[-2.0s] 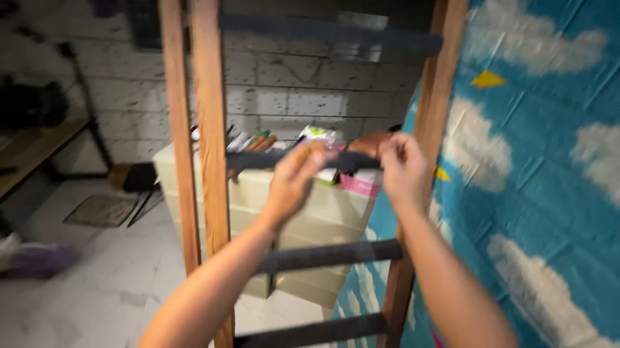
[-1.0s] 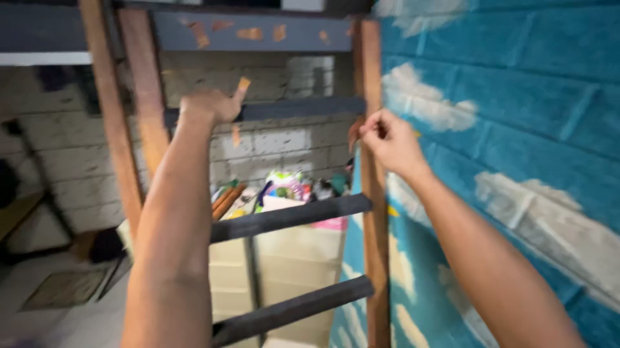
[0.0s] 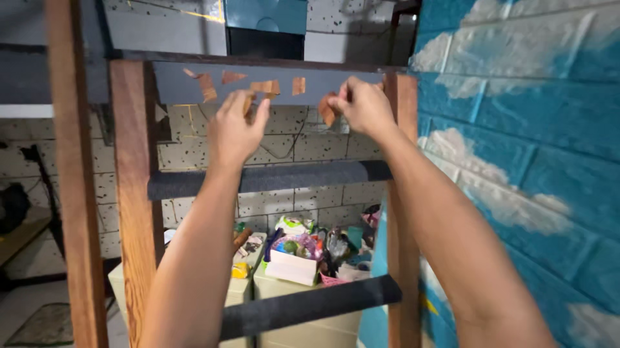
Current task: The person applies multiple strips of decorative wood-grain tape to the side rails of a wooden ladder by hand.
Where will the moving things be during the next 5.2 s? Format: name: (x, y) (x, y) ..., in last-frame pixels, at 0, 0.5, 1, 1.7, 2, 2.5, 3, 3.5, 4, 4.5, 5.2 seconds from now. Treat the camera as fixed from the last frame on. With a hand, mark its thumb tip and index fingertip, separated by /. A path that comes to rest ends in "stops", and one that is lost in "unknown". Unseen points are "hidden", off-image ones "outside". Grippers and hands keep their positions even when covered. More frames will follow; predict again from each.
large square wood-grain tape piece: (327, 109) (330, 77) (337, 75) (325, 75) (324, 72) (321, 71) (322, 67) (326, 67) (326, 68) (324, 70) (323, 64)
bunch of wood-grain tape scraps: (256, 100) (253, 90) (248, 72) (258, 81) (256, 81) (255, 82) (255, 79) (255, 78) (254, 79) (258, 83) (260, 83)
left hand: (262, 97)/(252, 98) (263, 87)/(249, 84) (255, 73)/(243, 74) (265, 83)/(255, 87) (262, 85)/(254, 90) (262, 84)/(250, 89) (263, 80)/(251, 85) (263, 82)/(251, 88) (262, 81)/(250, 83) (265, 84)/(250, 84) (266, 86)/(256, 87)
right hand: (332, 102)/(346, 103) (338, 74)/(344, 83) (341, 73)/(351, 81) (331, 69)/(341, 78) (330, 66)/(339, 77) (327, 64)/(337, 75) (327, 61)/(339, 72) (332, 66)/(351, 79) (341, 64)/(343, 73) (335, 58)/(349, 78) (313, 65)/(340, 82)

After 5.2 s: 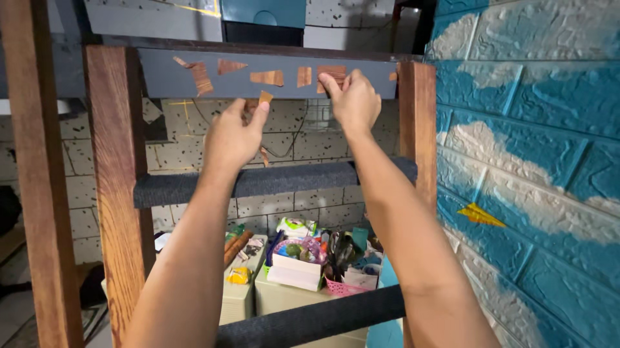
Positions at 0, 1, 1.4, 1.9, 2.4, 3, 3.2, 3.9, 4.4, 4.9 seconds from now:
bunch of wood-grain tape scraps: (259, 102) (247, 90) (276, 88) (284, 79) (169, 107) (170, 114) (171, 112) (187, 123) (154, 90) (10, 49)
small narrow wood-grain tape strip: (180, 61) (180, 61) (180, 61) (180, 61) (180, 61) (170, 81) (172, 81) (176, 85) (184, 87) (163, 116)
left hand: (266, 105)/(254, 105) (256, 98)/(243, 99) (271, 108)/(270, 75) (271, 95)/(281, 63) (178, 109)/(172, 108) (185, 128)/(172, 110) (183, 124)/(172, 111) (192, 132)/(194, 121) (148, 105)/(158, 93) (9, 69)/(36, 56)
right hand: (319, 78)/(349, 96) (364, 69)/(369, 77) (366, 85)/(367, 81) (361, 87)/(362, 84) (325, 90)/(333, 87) (184, 90)/(187, 84) (188, 85)/(191, 81) (197, 80)/(198, 78) (195, 69)/(186, 72) (142, 91)/(158, 87)

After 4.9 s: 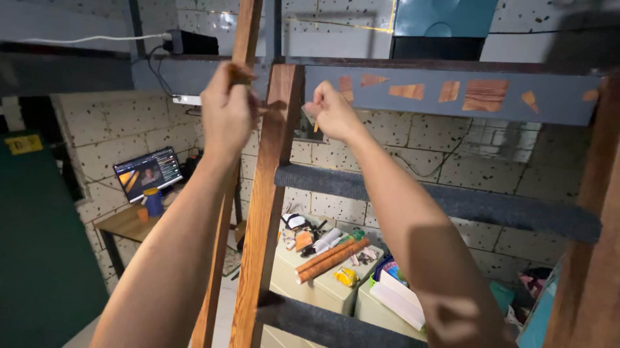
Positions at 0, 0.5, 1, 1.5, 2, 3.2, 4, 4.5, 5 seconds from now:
bunch of wood-grain tape scraps: (242, 75) (242, 85) (250, 77) (248, 81) (247, 79) (256, 81) (262, 84) (266, 83) (265, 89)
left hand: (239, 88)/(253, 80) (244, 88)/(255, 85) (248, 86)/(259, 79) (247, 86)/(258, 81) (243, 87)/(256, 80) (253, 91)/(264, 81) (256, 93)/(267, 82) (261, 94)/(271, 83) (260, 100)/(269, 86)
right hand: (307, 103)/(319, 101) (317, 99)/(307, 95) (312, 110)/(309, 94) (309, 123)/(303, 111) (306, 117)/(300, 106) (319, 84)/(314, 70) (316, 101)/(310, 87) (320, 101)/(318, 88) (319, 81)/(319, 78)

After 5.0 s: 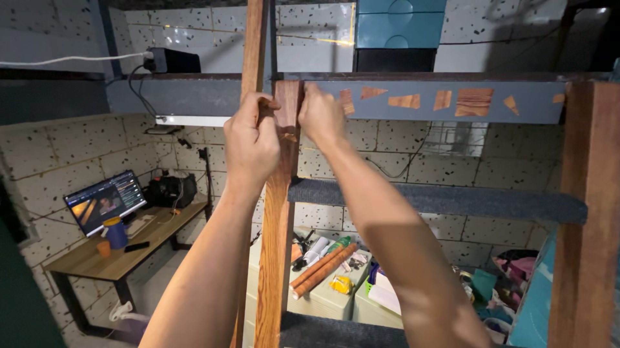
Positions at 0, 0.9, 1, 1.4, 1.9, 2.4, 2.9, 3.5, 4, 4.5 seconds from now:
bunch of wood-grain tape scraps: (266, 106) (267, 111) (271, 112) (268, 115) (262, 117) (258, 119) (256, 117) (258, 121) stops
triangular wood-grain tape piece: (371, 93) (371, 93) (371, 93) (358, 104) (346, 124) (309, 115) hidden hidden hidden hidden
tapered wood-grain tape strip: (346, 102) (346, 102) (346, 102) (346, 102) (346, 102) (346, 102) (330, 116) (339, 118) (434, 117) (415, 116)
left hand: (263, 117)/(270, 104) (262, 120)/(269, 110) (264, 121)/(273, 113) (264, 123)/(269, 116) (258, 124)/(260, 116) (255, 128)/(256, 120) (252, 129)/(255, 116) (254, 131)/(260, 121) (258, 134)/(262, 131) (255, 128)/(262, 119)
right hand: (307, 96)/(306, 94) (400, 105)/(406, 99) (393, 108)/(399, 104) (383, 99)/(388, 103) (372, 107)/(377, 105) (338, 112)/(342, 105) (336, 110)/(339, 106) (342, 109)/(345, 108) (442, 122)/(447, 123) (416, 118)/(420, 113)

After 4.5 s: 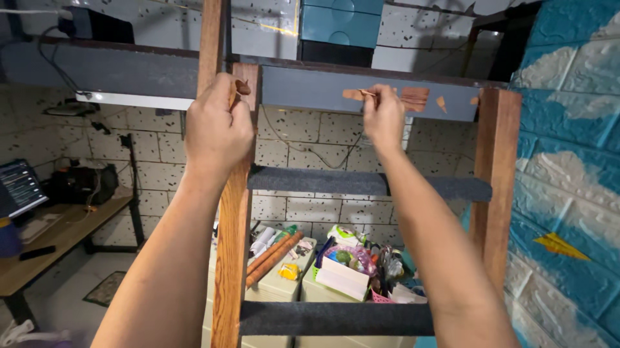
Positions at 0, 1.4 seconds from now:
bunch of wood-grain tape scraps: (239, 89) (324, 96)
tapered wood-grain tape strip: (368, 94) (354, 89)
left hand: (233, 99)/(240, 90) (324, 101)/(326, 95)
right hand: (369, 96)/(372, 91) (357, 89)/(362, 88)

